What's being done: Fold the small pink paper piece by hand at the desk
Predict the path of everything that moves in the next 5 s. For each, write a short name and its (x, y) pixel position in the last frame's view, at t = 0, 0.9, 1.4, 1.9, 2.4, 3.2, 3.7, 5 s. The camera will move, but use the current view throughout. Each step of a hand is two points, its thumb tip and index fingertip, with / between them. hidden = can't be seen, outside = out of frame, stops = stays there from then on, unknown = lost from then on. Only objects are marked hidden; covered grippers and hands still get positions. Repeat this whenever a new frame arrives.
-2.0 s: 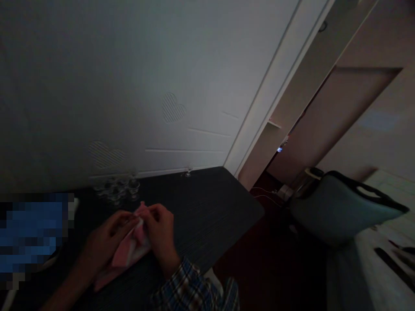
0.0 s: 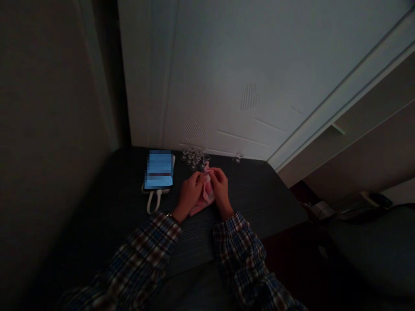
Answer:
right hand: (211, 172)/(208, 171) (213, 174)/(210, 174) (215, 174)/(212, 173) (217, 177)/(213, 176) stops

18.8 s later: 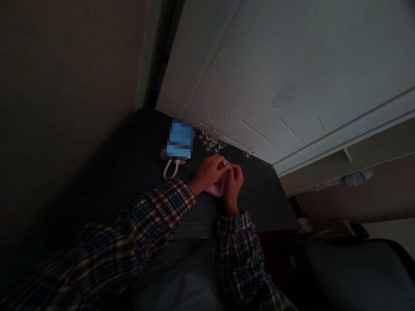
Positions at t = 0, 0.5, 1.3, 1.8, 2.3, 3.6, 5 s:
left hand: (229, 167)/(226, 167) (228, 159)/(224, 159) (231, 165)/(228, 162) stops

